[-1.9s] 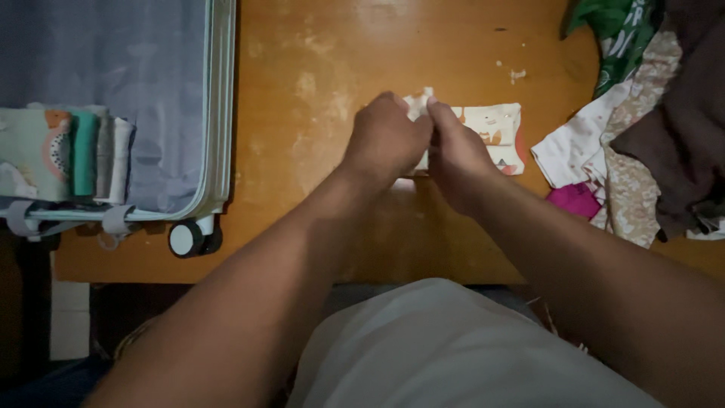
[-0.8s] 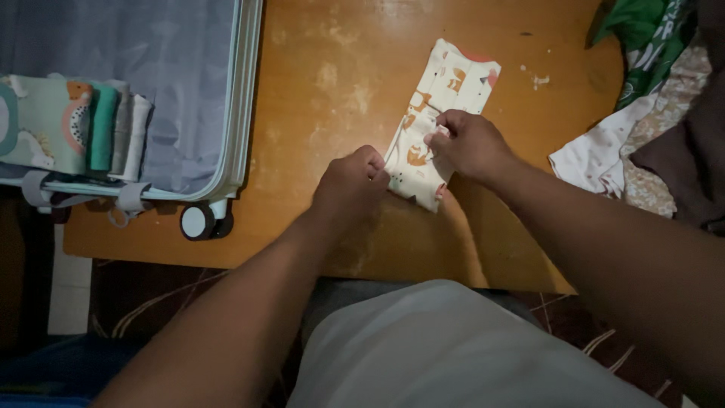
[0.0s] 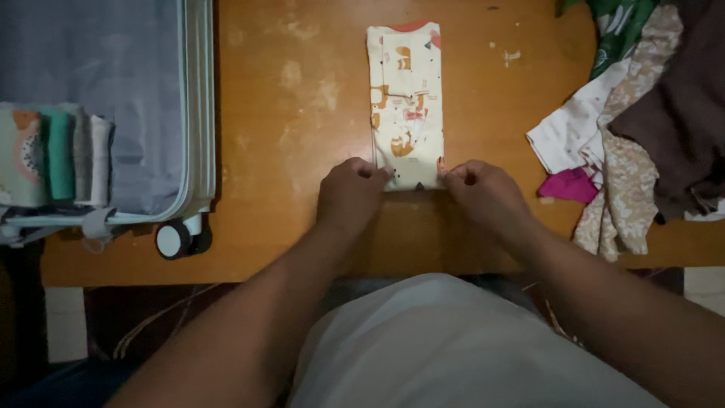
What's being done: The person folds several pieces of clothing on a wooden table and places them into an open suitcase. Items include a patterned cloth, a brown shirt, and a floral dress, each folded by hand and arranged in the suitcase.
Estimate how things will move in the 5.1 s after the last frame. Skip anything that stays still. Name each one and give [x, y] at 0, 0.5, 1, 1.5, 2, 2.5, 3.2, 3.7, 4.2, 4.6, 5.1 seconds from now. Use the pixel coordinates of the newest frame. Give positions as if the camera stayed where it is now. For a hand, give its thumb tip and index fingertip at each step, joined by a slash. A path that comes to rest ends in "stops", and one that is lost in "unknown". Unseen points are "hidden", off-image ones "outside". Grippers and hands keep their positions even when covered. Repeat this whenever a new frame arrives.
cream fox-print shirt with orange collar: [406, 108] [406, 111] [407, 114] [413, 128] [410, 137] [410, 140] [412, 128] stops
left hand: [389, 170]/[376, 178] [389, 184]/[379, 174] [391, 196]/[388, 190] [401, 207]/[406, 190] [374, 197]/[389, 172] [380, 185]/[386, 175] [390, 154]/[383, 145] [380, 152]/[374, 154] [427, 153]/[425, 118] [431, 159]/[431, 112] [412, 137]/[419, 109]
right hand: [442, 173]/[453, 189] [437, 184]/[440, 166] [446, 204]/[426, 161] [456, 203]/[429, 158] [450, 206]/[424, 168] [440, 186]/[428, 165] [437, 150]/[443, 148] [437, 150]/[443, 153] [436, 150]/[442, 155] [437, 146]/[445, 149] [436, 152]/[454, 142]

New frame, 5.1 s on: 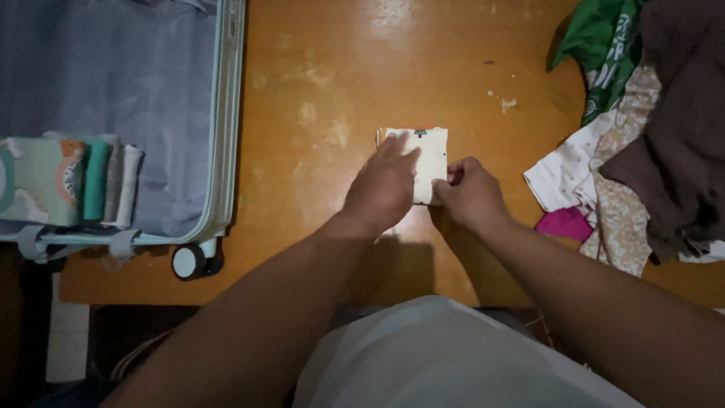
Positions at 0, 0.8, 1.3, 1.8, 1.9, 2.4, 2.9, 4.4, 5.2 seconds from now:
cream fox-print shirt with orange collar: [417, 165] [411, 175] [329, 143] [81, 191] [59, 187] [44, 192] [85, 184] [121, 192] [121, 192]
brown buttoned baby dress: [675, 147] [675, 147] [675, 147] [675, 147] [675, 147] [675, 147] [675, 147] [675, 147] [659, 103]
left hand: [415, 169]/[421, 145] [380, 200]/[370, 196] [351, 148]/[344, 153] [53, 180]/[97, 151] [11, 187]/[59, 150] outside [23, 212]/[27, 209] [144, 176]/[141, 150] [355, 191]/[361, 169]
right hand: [436, 184]/[453, 176] [420, 181]/[422, 186] [351, 174]/[350, 145] [120, 181]/[127, 154] [91, 145]/[114, 127] [76, 156]/[95, 155] [118, 151]/[127, 138] [223, 166]/[215, 139] [553, 181]/[568, 156]

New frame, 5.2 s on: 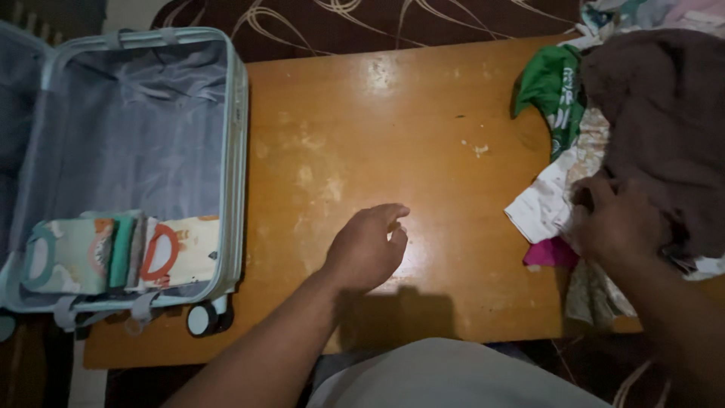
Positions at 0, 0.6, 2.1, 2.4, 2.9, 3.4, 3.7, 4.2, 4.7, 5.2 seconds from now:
brown buttoned baby dress: [663, 136] [639, 121] [387, 232] [387, 232] [361, 240] [403, 208] [409, 201] [400, 222] [393, 183] [356, 64]
left hand: [401, 230]/[403, 210] [393, 227]/[394, 203] [385, 198]/[372, 148] [402, 213]/[373, 143] [375, 162]/[368, 154] [383, 211]/[379, 188] [340, 212]/[338, 191] [327, 242]/[313, 219] [285, 147]/[293, 142] [228, 22]/[235, 24]
right hand: [576, 211]/[587, 188] [622, 152]/[641, 150] [438, 163]/[435, 150] [425, 169]/[419, 146] [411, 224]/[405, 159] [472, 131]/[466, 151] [500, 120]/[490, 132] [508, 116]/[513, 121] [526, 88]/[527, 95] outside

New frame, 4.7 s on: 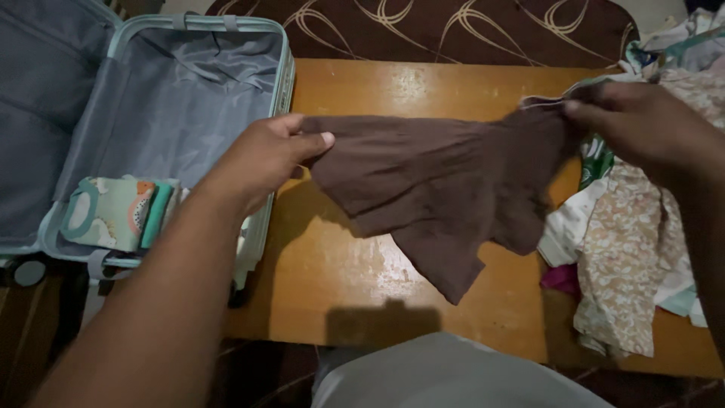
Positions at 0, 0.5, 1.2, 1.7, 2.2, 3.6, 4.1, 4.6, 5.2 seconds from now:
brown buttoned baby dress: [442, 181] [423, 65] [432, 209] [426, 214] [421, 248] [418, 245] [414, 246] [434, 107] [423, 181]
left hand: [329, 139]/[334, 135] [299, 13]/[305, 16] [350, 237]/[335, 237] [346, 235]/[335, 240] [367, 196]/[340, 195] [371, 139]/[374, 143] [361, 148]/[367, 144] [321, 96]/[331, 89] [379, 239]/[375, 207]
right hand: [572, 108]/[570, 115] [634, 1]/outside [520, 250]/[516, 245] [475, 257]/[488, 215] [487, 238]/[507, 208] [476, 236]/[494, 207] [504, 170]/[511, 180] [550, 113]/[550, 106] [492, 230]/[489, 203]

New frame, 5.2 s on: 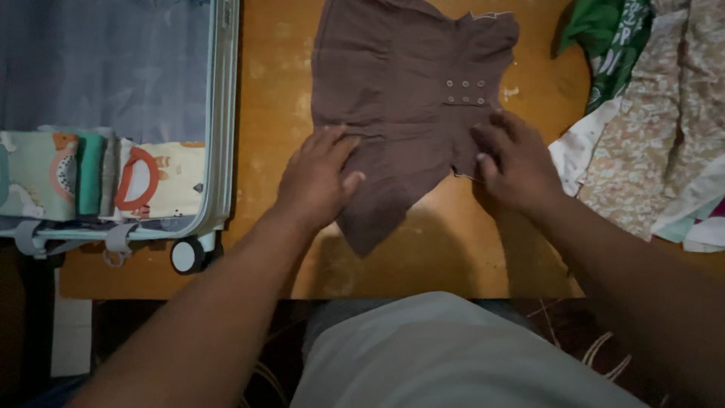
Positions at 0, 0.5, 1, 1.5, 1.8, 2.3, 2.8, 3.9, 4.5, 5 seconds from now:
brown buttoned baby dress: [406, 108] [401, 146] [401, 155] [405, 154] [407, 151] [403, 157] [410, 164] [412, 132] [412, 134] [407, 137]
left hand: [357, 180]/[351, 143] [360, 222]/[342, 184] [350, 164]/[318, 126] [360, 172]/[344, 130] [349, 273]/[349, 244] [345, 295]/[347, 262] [346, 283]/[346, 267] [332, 153]/[323, 160] [318, 181]/[313, 173] [319, 192]/[308, 181]
right hand: [485, 161]/[483, 129] [481, 205]/[493, 178] [461, 171]/[475, 127] [475, 177]/[481, 133] [506, 247]/[509, 216] [507, 251]/[506, 232] [521, 248]/[517, 232] [519, 177]/[526, 183] [524, 187]/[521, 194] [501, 179]/[516, 162]

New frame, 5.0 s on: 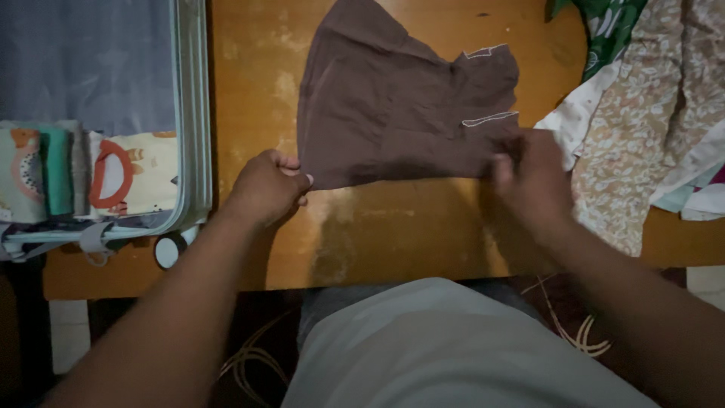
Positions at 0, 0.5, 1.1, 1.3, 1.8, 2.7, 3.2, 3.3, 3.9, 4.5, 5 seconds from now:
left hand: [309, 179]/[297, 168] [316, 169]/[305, 161] [307, 168]/[293, 154] [391, 169]/[382, 140] [370, 151]/[348, 106] [423, 163]/[409, 117] [344, 113]/[342, 76] [348, 102]/[367, 69] [336, 108]/[339, 96] [334, 86]/[345, 68] [315, 135]/[314, 128]
right hand: [500, 156]/[515, 136] [377, 161]/[390, 112] [371, 170]/[389, 116] [375, 179]/[383, 117] [483, 149]/[493, 128] [442, 160]/[460, 120] [437, 165]/[462, 119] [436, 166]/[459, 121] [444, 140]/[444, 123] stops

